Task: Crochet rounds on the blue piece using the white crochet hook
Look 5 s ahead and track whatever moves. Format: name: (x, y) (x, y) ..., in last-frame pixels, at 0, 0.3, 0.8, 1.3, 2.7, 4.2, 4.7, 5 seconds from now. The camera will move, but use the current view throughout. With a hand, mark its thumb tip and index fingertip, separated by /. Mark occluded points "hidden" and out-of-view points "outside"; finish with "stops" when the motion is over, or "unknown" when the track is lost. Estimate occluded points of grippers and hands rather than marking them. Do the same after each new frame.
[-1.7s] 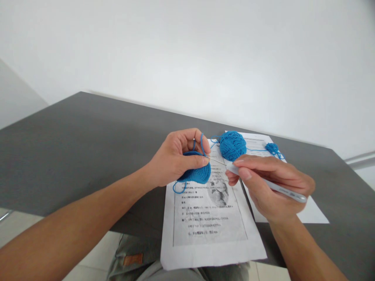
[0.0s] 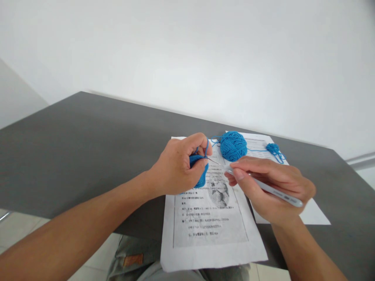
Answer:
left hand: (202, 159)/(206, 158) (202, 159)/(206, 158) (200, 159)/(205, 158) (201, 159)/(206, 159) (206, 161)/(210, 162) (209, 165)/(211, 162) (208, 161)/(212, 160) (209, 160)/(212, 158)
right hand: (232, 170)/(231, 168) (233, 170)/(234, 167) (235, 170)/(235, 167) (239, 168)/(240, 166) (242, 174)/(244, 168) (242, 171)/(244, 164) stops

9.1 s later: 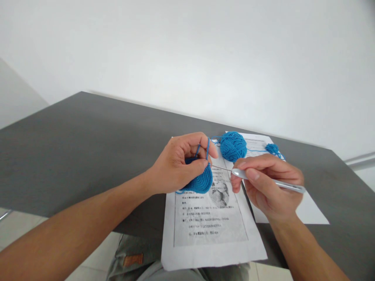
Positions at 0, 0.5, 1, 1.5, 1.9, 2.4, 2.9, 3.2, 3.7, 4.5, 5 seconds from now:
blue crocheted round piece: (199, 178) (198, 178) (200, 177) (200, 171) (199, 170) stops
white crochet hook: (260, 179) (258, 177) (252, 171) (250, 168) stops
left hand: (210, 165)/(214, 159) (209, 167)/(214, 159) (213, 167)/(209, 158) (218, 163)/(207, 153) (219, 163)/(209, 153) (220, 162)/(208, 153) (223, 158)/(208, 153) (222, 158)/(207, 154) (222, 159)/(207, 155) stops
right hand: (245, 171)/(243, 168) (244, 171)/(241, 167) (244, 167)/(240, 161) (245, 165)/(240, 157) (244, 165)/(241, 156) (245, 164)/(241, 156) (247, 164)/(242, 157) (247, 164)/(243, 160) (246, 164)/(241, 158) (248, 166)/(244, 161) (247, 162)/(242, 158)

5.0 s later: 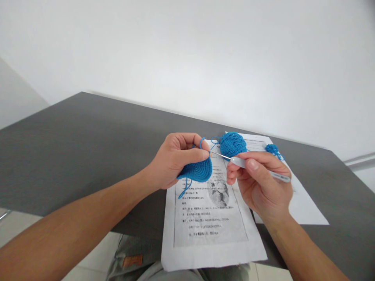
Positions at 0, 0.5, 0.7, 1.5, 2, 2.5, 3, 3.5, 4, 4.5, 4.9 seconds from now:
right hand: (247, 161)/(242, 156) (254, 157)/(241, 160) (251, 157)/(241, 158) (246, 160)/(241, 152) (247, 159)/(243, 151) (252, 161)/(244, 153) (240, 166)/(243, 154) (275, 157)/(243, 158) (257, 160)/(244, 154) (266, 150)/(241, 160) (267, 152)/(242, 158)

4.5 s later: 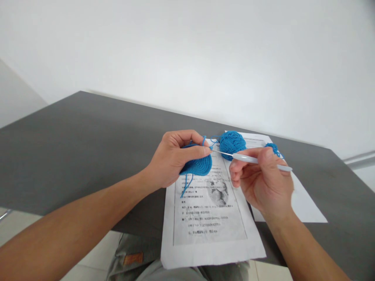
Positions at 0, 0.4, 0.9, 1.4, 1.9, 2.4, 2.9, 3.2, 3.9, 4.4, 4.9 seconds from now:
white crochet hook: (253, 160) (253, 161) (255, 161) (255, 161) (253, 163) (251, 165) (249, 165) (246, 164) (244, 163) (247, 163) (248, 166)
left hand: (220, 156)/(207, 151) (221, 155)/(207, 150) (214, 151)/(206, 150) (213, 150)/(206, 150) (213, 149)/(205, 149) (218, 150)/(202, 145) (213, 150)/(204, 147) (212, 149)/(207, 147) (216, 160)/(200, 117) (220, 157)/(205, 115) (222, 162)/(215, 122)
right hand: (265, 149)/(240, 158) (266, 151)/(241, 157) (267, 153)/(240, 157) (265, 152)/(240, 156) (256, 158)/(239, 153) (245, 166)/(241, 153) (243, 166)/(239, 153) (239, 167)/(237, 152) (235, 168)/(234, 152) (234, 165)/(234, 151) (235, 165)/(234, 154)

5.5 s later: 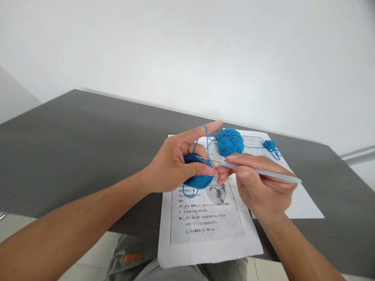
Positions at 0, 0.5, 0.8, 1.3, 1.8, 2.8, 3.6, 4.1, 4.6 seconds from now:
blue crocheted round piece: (198, 172) (200, 169) (194, 154) (200, 175) (199, 180) (199, 180) (194, 184) (196, 181) (192, 176)
white crochet hook: (254, 170) (254, 164) (262, 142) (254, 141) (235, 149) (227, 144) (226, 147) (222, 149) (221, 146)
left hand: (223, 172)/(218, 124) (217, 161)/(218, 123) (208, 151)/(216, 113) (204, 164)/(216, 135) (199, 168)/(214, 148) (199, 167)/(207, 135) (199, 173)/(201, 130) (201, 173)/(203, 133) (200, 169)/(201, 131)
right hand: (235, 169)/(233, 157) (234, 164)/(233, 154) (223, 140)/(223, 138) (227, 146)/(225, 147) (215, 154)/(214, 156) (222, 140)/(217, 145) (217, 145)/(215, 149) (216, 144)/(214, 149) (210, 144)/(211, 148)

